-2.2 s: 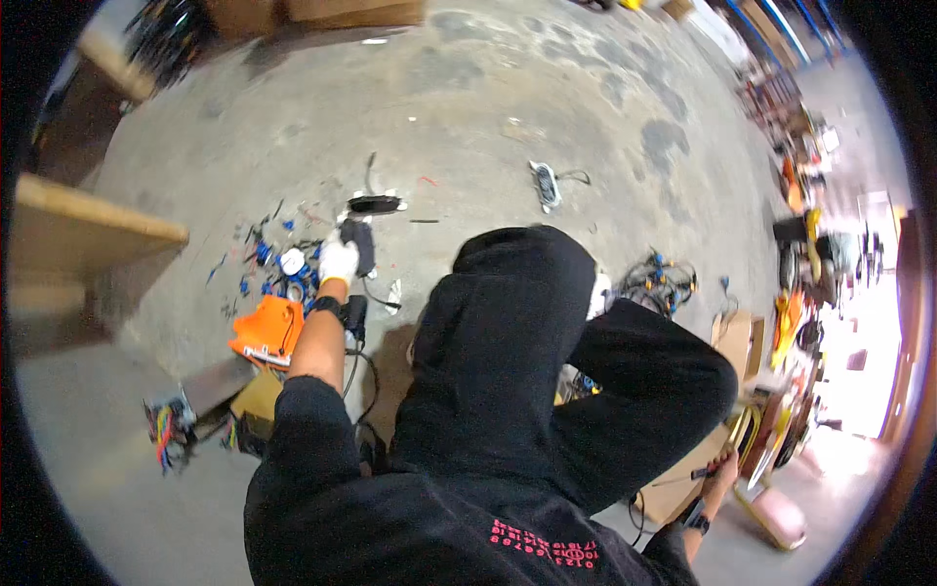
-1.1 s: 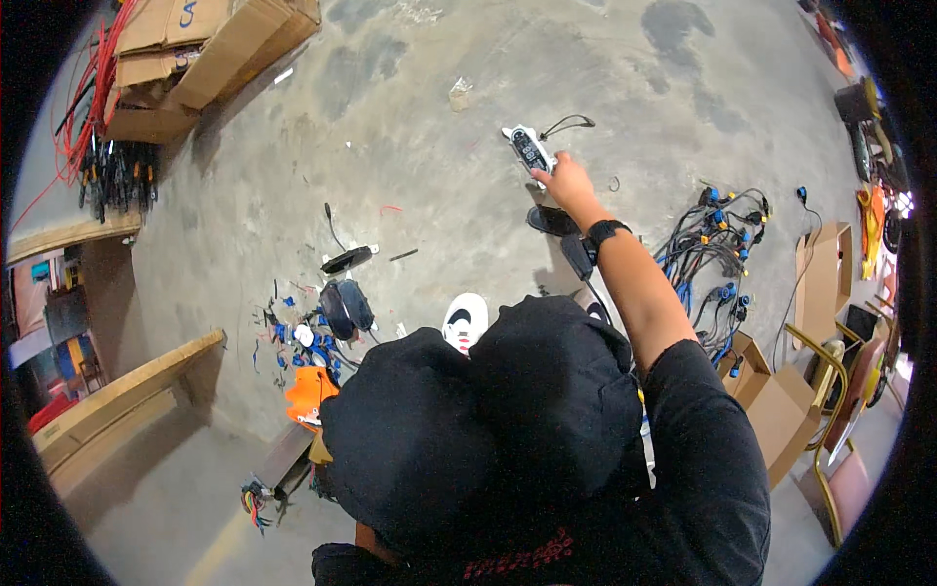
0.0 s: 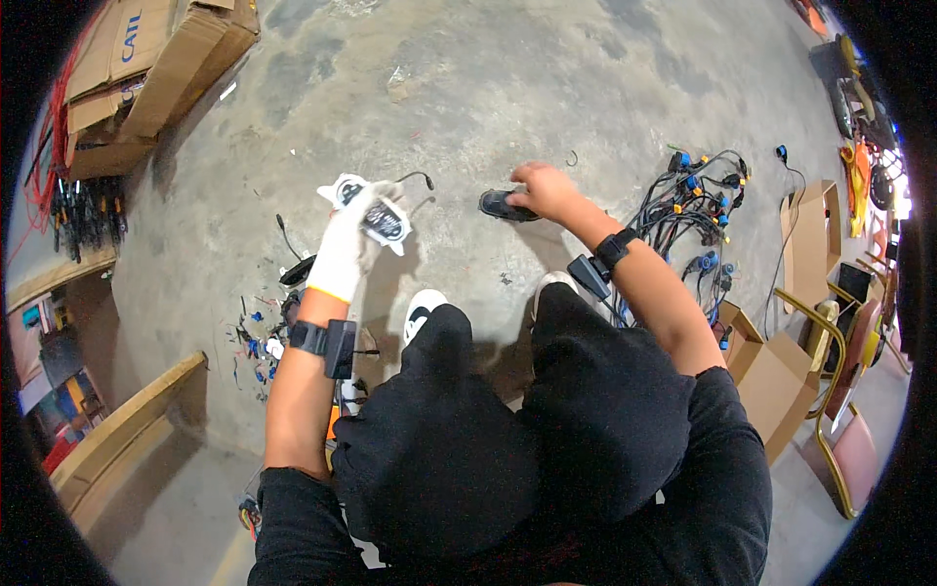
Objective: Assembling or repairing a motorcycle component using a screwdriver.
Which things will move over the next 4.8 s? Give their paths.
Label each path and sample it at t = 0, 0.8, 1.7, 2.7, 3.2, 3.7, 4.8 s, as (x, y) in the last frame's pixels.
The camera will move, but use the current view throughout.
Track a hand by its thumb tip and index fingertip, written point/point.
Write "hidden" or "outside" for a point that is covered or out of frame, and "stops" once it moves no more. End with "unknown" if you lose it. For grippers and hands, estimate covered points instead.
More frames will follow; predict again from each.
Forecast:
white instrument display unit with cable: (373, 214) (282, 302) (301, 574) (280, 386) (285, 364) (278, 332) (358, 447)
dark oval display cover: (508, 205) (512, 197) (529, 251) (362, 231) (363, 228) (355, 201) (451, 308)
black and red screwdriver: hidden hidden (632, 487) (512, 331) (509, 339) (508, 316) (553, 260)
left hand: (374, 188)/(386, 181) (249, 273)/(284, 266) (117, 274)/(444, 77) (200, 221)/(310, 187) (208, 215)/(297, 180) (192, 199)/(270, 159) (449, 345)/(488, 300)
right hand: (511, 202)/(515, 179) (522, 212)/(530, 193) (637, 477)/(644, 312) (384, 286)/(423, 237) (379, 322)/(427, 207) (398, 307)/(409, 199) (457, 275)/(436, 218)

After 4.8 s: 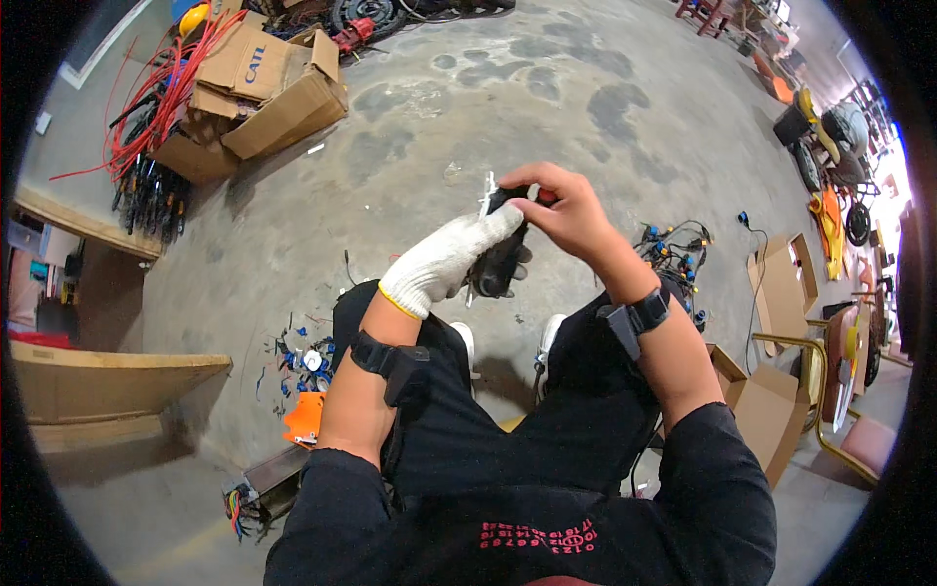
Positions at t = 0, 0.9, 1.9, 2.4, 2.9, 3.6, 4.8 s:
white instrument display unit with cable: (485, 220) (474, 207) (538, 144) (522, 162) (528, 238) (445, 228) hidden
dark oval display cover: (502, 246) (489, 242) (543, 167) (522, 194) (535, 267) (459, 236) hidden
black and red screwdriver: (549, 199) (542, 238) (569, 167) (570, 225) (590, 276) (560, 302) hidden
left hand: (514, 211)/(522, 231) (513, 240)/(515, 224) (265, 359)/(273, 356) (336, 222)/(355, 197) (570, 245)/(572, 200) (468, 207)/(454, 192) (484, 163)/(485, 166)
right hand: (513, 206)/(508, 182) (495, 198)/(490, 190) (540, 172)/(556, 153) (528, 187)/(539, 172) (555, 237)/(549, 216) (541, 258)/(546, 265) (549, 311)/(552, 301)

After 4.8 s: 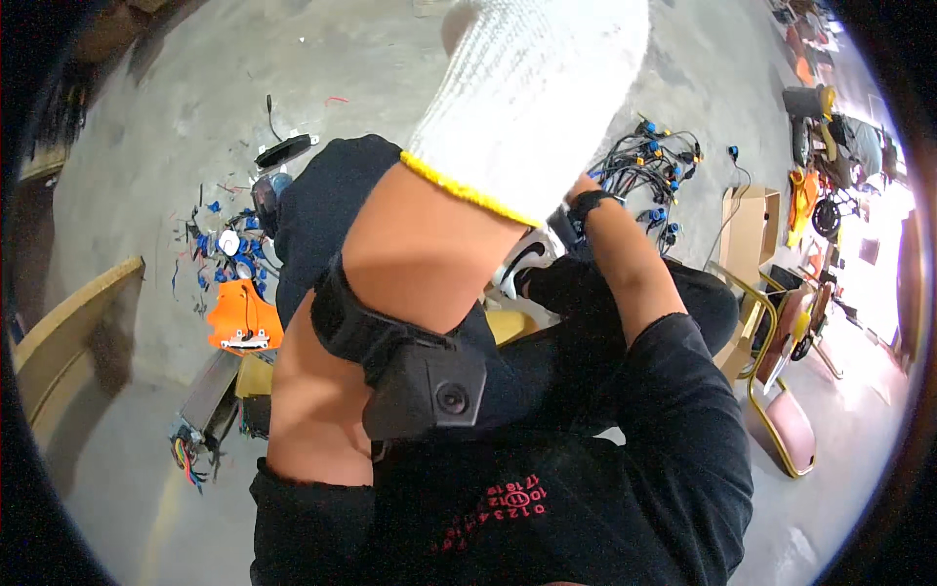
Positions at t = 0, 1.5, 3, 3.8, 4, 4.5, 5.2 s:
white instrument display unit with cable: hidden (556, 95) (582, 21) (519, 27) (564, 24) (552, 21) (575, 17)
dark oval display cover: hidden (573, 83) (610, 25) (553, 20) (596, 28) (572, 21) (581, 30)
black and red screwdriver: hidden hidden hidden (622, 222) (602, 208) (631, 186) (680, 108)
left hand: outside (605, 13)/outside outside outside outside outside (593, 56)/outside
right hand: (518, 182)/(522, 170) (496, 168)/(504, 166) (540, 112)/(541, 110) (636, 92)/(611, 95) (640, 89)/(615, 90) (623, 93)/(604, 85) (642, 76)/(641, 61)

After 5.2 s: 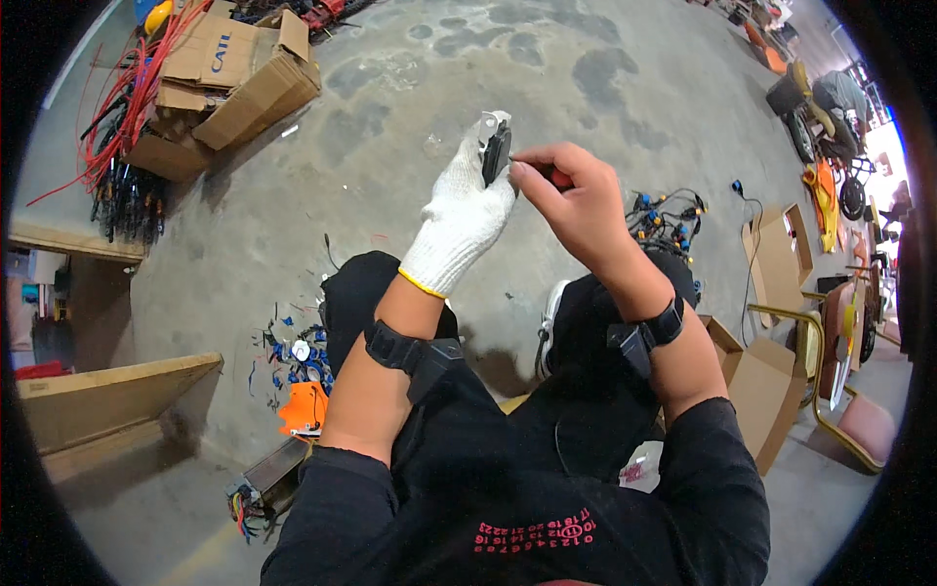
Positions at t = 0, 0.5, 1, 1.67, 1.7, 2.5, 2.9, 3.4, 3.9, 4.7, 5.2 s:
white instrument display unit with cable: (490, 146) (511, 152) (520, 162) (528, 171) (528, 171) (511, 165) (479, 190) (466, 187) (472, 177) (467, 170) (443, 152)
dark oval display cover: (498, 154) (508, 169) (517, 181) (524, 189) (524, 189) (517, 175) (490, 192) (477, 190) (481, 182) (475, 175) (451, 151)
black and red screwdriver: (562, 182) (560, 185) (568, 181) (575, 198) (575, 198) (577, 217) (573, 176) (604, 130) (597, 134) (591, 133) (574, 133)
left hand: (511, 170)/(499, 122) (510, 182)/(508, 135) (523, 191)/(519, 147) (525, 201)/(524, 165) (525, 202)/(524, 164) (535, 197)/(520, 147) (507, 163)/(486, 137) (490, 163)/(466, 140) (491, 165)/(476, 134) (488, 156)/(478, 135) (469, 144)/(451, 129)
right hand: (522, 174)/(524, 163) (527, 181)/(530, 170) (528, 186)/(534, 170) (528, 195)/(528, 151) (528, 196)/(527, 153) (549, 159)/(540, 139) (647, 119)/(628, 124) (624, 111)/(653, 100) (622, 113)/(653, 103) (619, 116)/(657, 100) (628, 124)/(648, 94)

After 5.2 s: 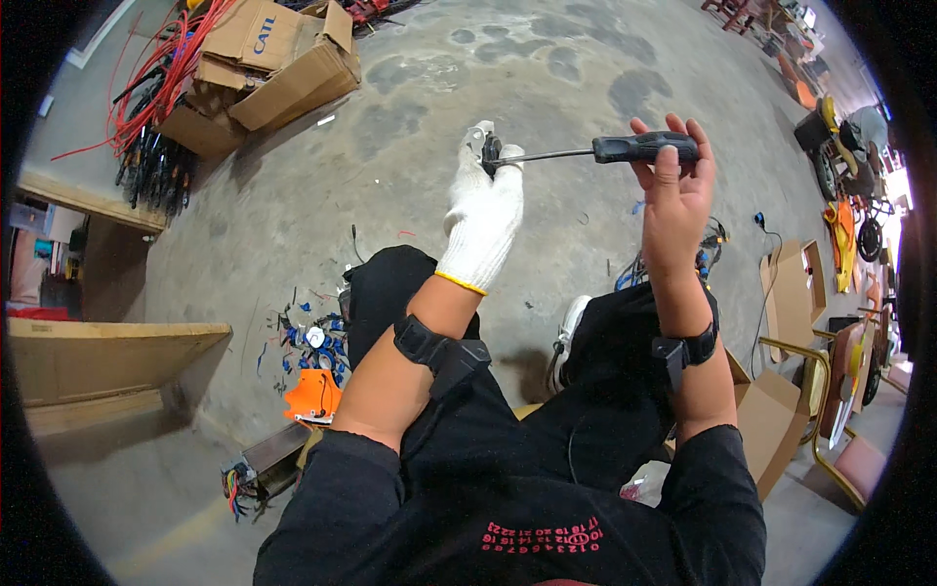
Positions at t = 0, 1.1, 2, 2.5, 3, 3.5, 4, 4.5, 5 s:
white instrument display unit with cable: (486, 155) (468, 149) (468, 151) (474, 153) (471, 153) (457, 150) (450, 150) (419, 149) (435, 66)
dark oval display cover: (493, 155) (474, 148) (474, 150) (480, 153) (477, 153) (463, 151) (457, 151) (425, 148) (442, 67)
black and red screwdriver: (615, 149) (584, 166) (586, 162) (591, 156) (585, 166) (579, 160) (579, 156) (573, 165) (636, 142)
left hand: (512, 150)/(495, 134) (487, 145)/(463, 126) (488, 151)/(469, 128) (491, 154)/(471, 132) (489, 151)/(470, 129) (485, 152)/(469, 128) (470, 153)/(456, 129) (444, 155)/(431, 124) (464, 78)/(455, 45)
right hand: (666, 146)/(686, 120) (624, 154)/(621, 158) (635, 152)/(625, 149) (652, 147)/(641, 130) (637, 147)/(625, 153) (645, 139)/(625, 151) (630, 148)/(619, 138) (608, 171)/(604, 146) (668, 168)/(662, 133)

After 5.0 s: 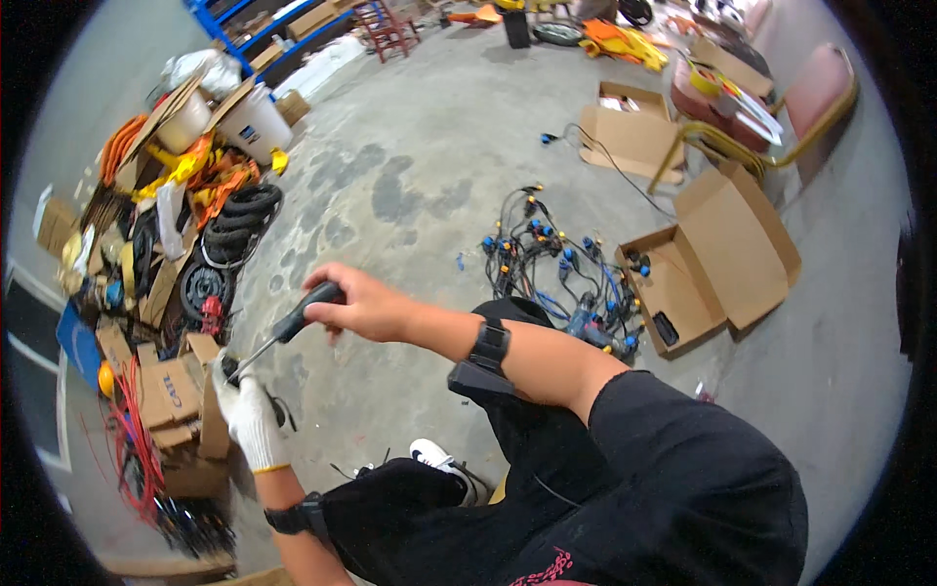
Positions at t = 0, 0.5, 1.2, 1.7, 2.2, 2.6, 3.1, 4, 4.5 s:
white instrument display unit with cable: (230, 372) (253, 363) (287, 326) (283, 318) (250, 367) (269, 365) (270, 317) (258, 349) (288, 358)
dark oval display cover: (233, 369) (256, 360) (290, 324) (287, 317) (253, 365) (273, 364) (271, 314) (262, 348) (286, 349)
black and red screwdriver: (293, 324) (306, 311) (333, 293) (305, 291) (258, 326) (285, 311) (414, 250) hidden hidden
left hand: (243, 365)/(228, 351) (266, 356)/(251, 344) (287, 323)/(278, 319) (282, 316)/(280, 317) (257, 367)/(247, 359) (275, 362)/(258, 354) (279, 307)/(276, 302) (265, 334)/(269, 331) (242, 337)/(270, 319)
right hand: (312, 315)/(310, 290) (321, 295)/(322, 276) (345, 266)/(352, 275) (313, 265)/(324, 257) (264, 309)/(263, 290) (283, 277)/(303, 287) (394, 210)/(400, 220) (481, 401)/(486, 395) (480, 398)/(484, 396)

